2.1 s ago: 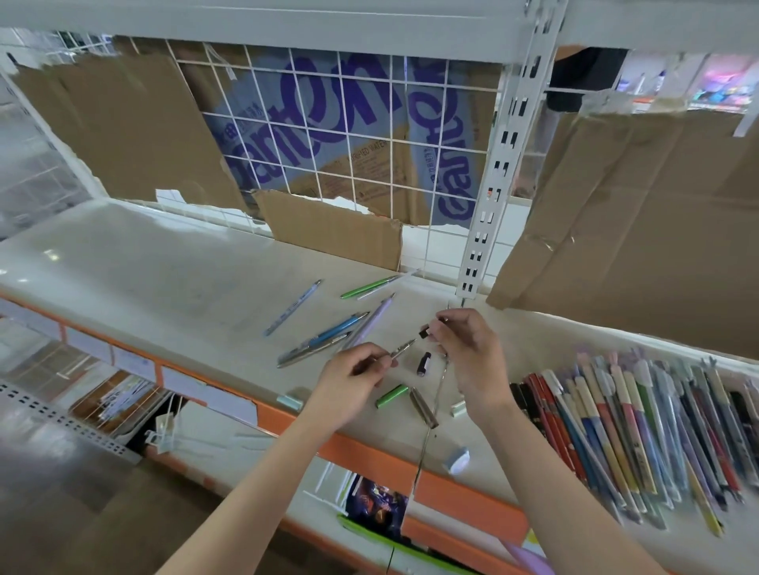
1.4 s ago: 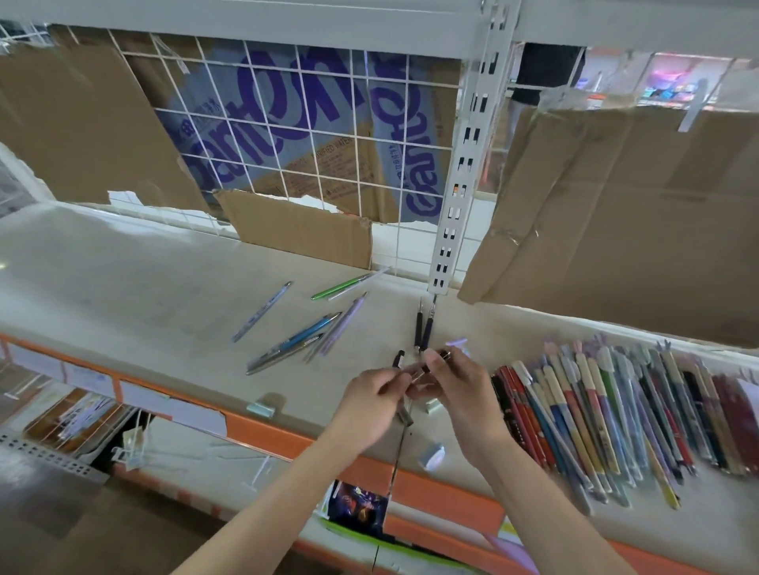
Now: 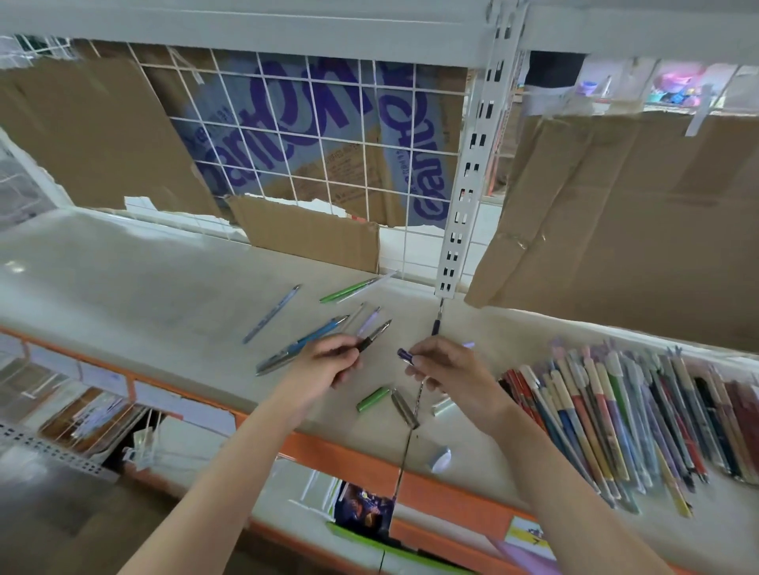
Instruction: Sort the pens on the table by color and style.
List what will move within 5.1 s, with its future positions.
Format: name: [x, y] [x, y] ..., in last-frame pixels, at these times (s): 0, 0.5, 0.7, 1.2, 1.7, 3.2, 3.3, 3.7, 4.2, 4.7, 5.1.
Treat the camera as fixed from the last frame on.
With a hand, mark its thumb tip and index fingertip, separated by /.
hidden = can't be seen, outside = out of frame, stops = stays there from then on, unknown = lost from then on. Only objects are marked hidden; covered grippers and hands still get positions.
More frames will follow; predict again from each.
black pen: [362, 344] [355, 350] [351, 353] [339, 363] [339, 363] [413, 386] [412, 386] [421, 386] [483, 432] [484, 445] [486, 455]
navy pen: [436, 324] [436, 324] [444, 330] [411, 358] [414, 365] [500, 463] [500, 463] [500, 463] [500, 463] hidden hidden
navy pen cap: [406, 356] [453, 366] [471, 370] [468, 345] [440, 354] [482, 401] [482, 401] hidden hidden hidden hidden
black pen cap: hidden [455, 387] [455, 387] [455, 387] [455, 387] [451, 359] [452, 355] [444, 362] [478, 367] [469, 381] [462, 391]
white pen cap: [442, 407] [442, 407] [442, 407] [442, 407] [442, 407] [442, 407] [442, 407] [442, 407] [442, 407] [437, 394] [432, 384]
lavender pen: [368, 322] [368, 322] [368, 322] [368, 322] [368, 322] [368, 322] [368, 322] [368, 322] [368, 322] [363, 317] [349, 337]
left hand: [353, 355]/[364, 344] [436, 331]/[411, 324] [443, 326]/[424, 326] [399, 361]/[413, 369] [403, 358]/[416, 384] [406, 384]/[403, 389] [405, 383]/[405, 388] [408, 377]/[408, 390] [395, 357]/[396, 369] [355, 331]/[355, 333] [348, 289]/[345, 285]
right hand: [413, 361]/[409, 359] [455, 360]/[451, 358] [472, 361]/[469, 361] [477, 339]/[471, 337] [447, 347]/[442, 347] [457, 348]/[464, 344] [460, 345]/[471, 343] [447, 356]/[442, 352] [469, 365]/[471, 355] [440, 384]/[433, 365] [398, 390]/[395, 384]

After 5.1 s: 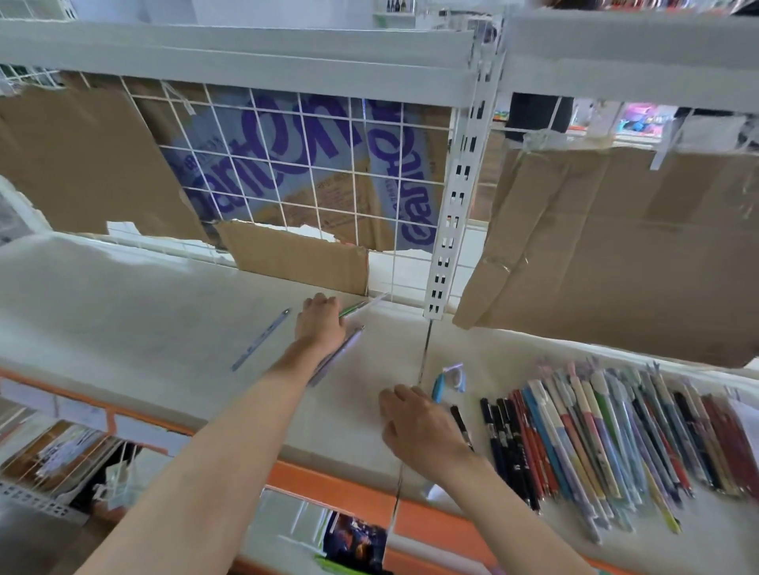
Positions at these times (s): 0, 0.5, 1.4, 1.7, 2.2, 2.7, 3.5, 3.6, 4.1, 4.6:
green pen: [350, 309] [333, 337] [399, 400] [412, 396] [469, 427] [503, 513] stops
green pen cap: [377, 436] [377, 436] [417, 386] [435, 369] [474, 360] [411, 434] hidden hidden hidden hidden
slim white pen: hidden hidden hidden hidden [393, 411] [408, 387] [398, 379] [394, 399] [393, 424] [391, 421]
translucent periwinkle pen cap: [435, 491] [435, 491] [435, 491] [435, 491] [435, 491] [435, 491] [429, 438] [453, 415] [447, 428] [440, 440]
left hand: [338, 312]/[334, 309] [322, 341]/[322, 350] [379, 401]/[384, 413] [390, 388]/[402, 415] [407, 377]/[410, 398] [389, 404]/[384, 398] [385, 397]/[377, 399] [381, 409]/[375, 409] [378, 429]/[372, 422] [375, 424]/[367, 418]
right hand: [391, 415]/[387, 409] [427, 397]/[421, 400] [429, 386]/[418, 379] [427, 374]/[419, 369] [464, 359]/[464, 343] [442, 424]/[432, 414] [429, 443]/[430, 435] [439, 425]/[440, 416] [448, 427]/[453, 424] [421, 396]/[413, 383]

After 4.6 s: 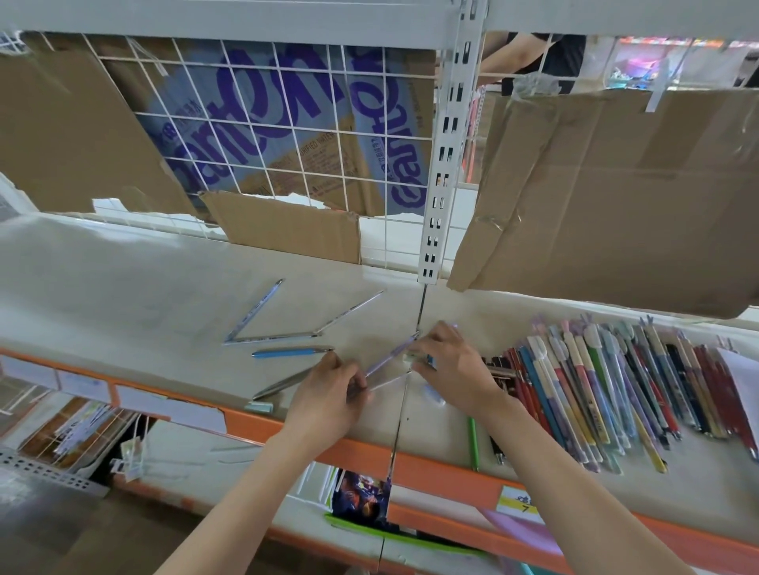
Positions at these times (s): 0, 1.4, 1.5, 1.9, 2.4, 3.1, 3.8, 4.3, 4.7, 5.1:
slim white pen: [387, 382] [398, 368] [398, 370] [399, 375] [403, 374] [414, 381] [403, 359] [385, 359] [466, 394] hidden
white pen cap: [415, 357] [437, 347] [438, 346] [440, 348] [432, 352] [453, 352] [421, 332] [404, 328] [450, 346] hidden
bronze pen: [283, 384] [283, 384] [283, 384] [283, 384] [283, 384] [283, 384] [283, 384] [283, 384] [283, 384] [303, 369]
left hand: [371, 386]/[363, 380] [378, 386]/[376, 386] [379, 388]/[377, 389] [377, 392]/[376, 393] [390, 382]/[388, 390] [397, 389]/[398, 402] [388, 362]/[399, 384] [376, 368]/[388, 387] [264, 400]/[272, 390] [285, 394]/[291, 378]
right hand: [416, 357]/[408, 345] [446, 344]/[441, 335] [446, 344]/[441, 337] [448, 346]/[442, 338] [416, 368]/[423, 346] [455, 356]/[455, 345] [408, 346]/[407, 317] [395, 339]/[388, 315] [444, 350]/[443, 340] [469, 373]/[457, 362]

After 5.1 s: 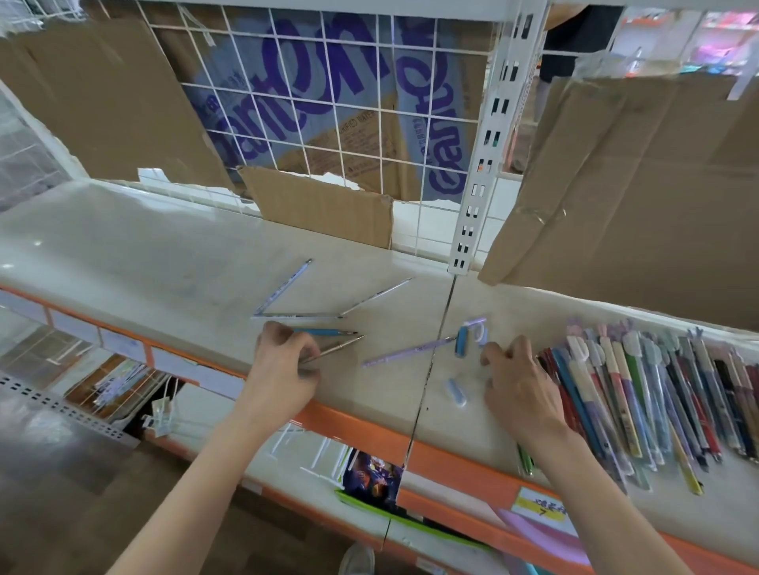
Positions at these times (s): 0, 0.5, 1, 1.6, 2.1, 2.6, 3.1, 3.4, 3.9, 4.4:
white patterned pen: [375, 296] [385, 294] [389, 293] [421, 335] [452, 347] [510, 428] stops
mint pen cap: [283, 381] [283, 381] [427, 353] [469, 324] [475, 325] hidden hidden hidden hidden hidden
lavender pen: [409, 351] [409, 351] [409, 351] [409, 351] [409, 351] [409, 351] [430, 345] [425, 328] [425, 331] [409, 314]
lavender pen cap: [476, 321] [476, 321] [476, 321] [476, 321] [476, 321] [476, 321] [471, 319] [481, 309] [459, 313] [463, 297]
left hand: [308, 371]/[315, 357] [358, 306]/[358, 306] [373, 298]/[368, 300] [394, 344]/[390, 344] [432, 356]/[434, 373] [451, 386]/[451, 370] [409, 343]/[402, 339] [403, 340]/[399, 343] [402, 348]/[399, 352] [394, 329]/[391, 340]
right hand: [494, 369]/[482, 356] [439, 368]/[437, 354] [419, 362]/[422, 354] [465, 331]/[456, 321] [471, 333]/[465, 310] [486, 369]/[478, 353] [476, 323]/[465, 312] [476, 312]/[469, 302] [469, 310]/[464, 303] [471, 293]/[471, 284]

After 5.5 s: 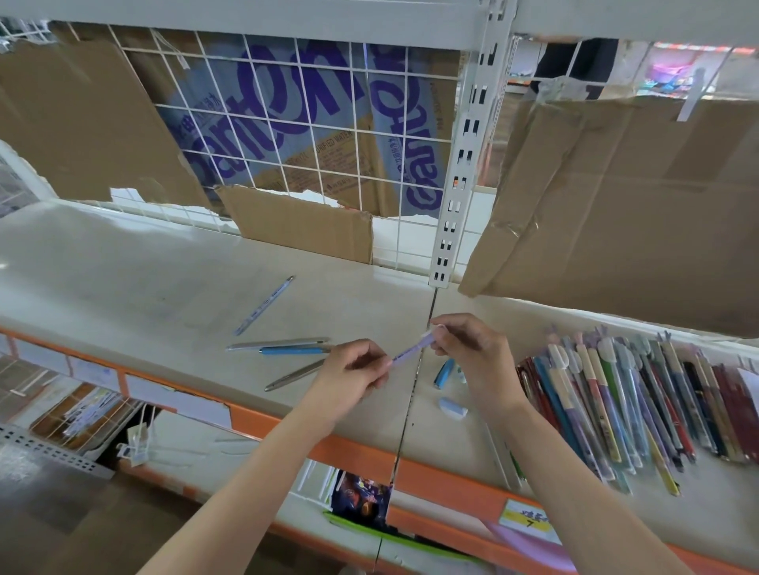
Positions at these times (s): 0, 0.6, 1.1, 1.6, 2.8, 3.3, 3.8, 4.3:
lavender pen: [409, 352] [488, 369] [516, 465] [488, 405] stops
lavender pen cap: [432, 337] [520, 327] hidden hidden hidden hidden hidden hidden
slim gray pen: [277, 343] [277, 343] [277, 343] [236, 348] [402, 355] [410, 354] [398, 372] [426, 399]
pale blue clip cap: hidden hidden hidden hidden [430, 344] [431, 342] [441, 318] [443, 338]
light blue patterned pen: [266, 305] [266, 305] [266, 305] [266, 305] [266, 305] [266, 305] [266, 305] [287, 301]
translucent periwinkle pen cap: [452, 408] [438, 400] [400, 390] stops
bright blue pen cap: [444, 373] [442, 368] [409, 357] [398, 362] stops
left hand: [386, 361]/[383, 372] [451, 413]/[436, 394] [407, 390]/[409, 382] [289, 341]/[295, 338] [389, 358]/[393, 375] [389, 369]/[407, 376] [353, 331]/[368, 337] [280, 299]/[267, 305]
right hand: [436, 333]/[430, 325] [508, 331]/[513, 312] [459, 370]/[459, 372] [472, 347]/[467, 342] [438, 340]/[426, 333] [419, 350]/[408, 334] [432, 327]/[434, 310] [435, 344]/[435, 331]

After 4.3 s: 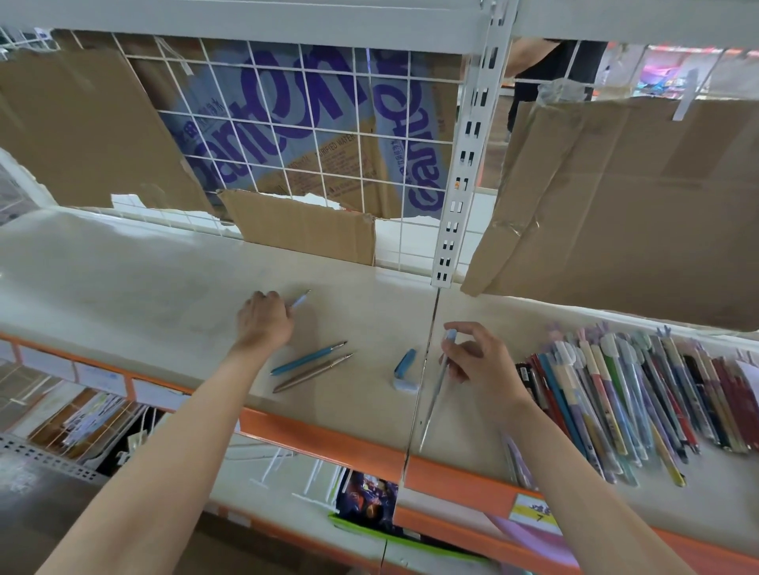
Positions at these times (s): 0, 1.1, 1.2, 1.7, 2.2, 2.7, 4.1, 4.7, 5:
light blue patterned pen: [292, 303] [376, 344] [379, 350] [401, 370] [401, 371] [410, 370] hidden [539, 408] [539, 408]
translucent periwinkle pen cap: [406, 385] [408, 378] [403, 368] [424, 358] [441, 349] [430, 356] hidden [510, 359] [510, 359]
bright blue pen cap: [404, 363] [404, 363] [404, 363] [404, 363] [404, 363] [404, 363] [404, 363] [391, 368] [385, 364]
left hand: [284, 302]/[272, 308] [367, 353]/[365, 364] [369, 361]/[368, 369] [387, 377]/[387, 380] [387, 377]/[389, 385] [390, 378]/[400, 395] [364, 355]/[368, 351] [315, 363]/[307, 352] [320, 368]/[312, 362]
right hand: [441, 343]/[440, 330] [395, 374]/[400, 372] [403, 366]/[404, 370] [430, 354]/[418, 351] [449, 346]/[438, 340] [424, 358]/[422, 354] [480, 372]/[466, 357] [396, 362]/[385, 358] [387, 362]/[387, 362]

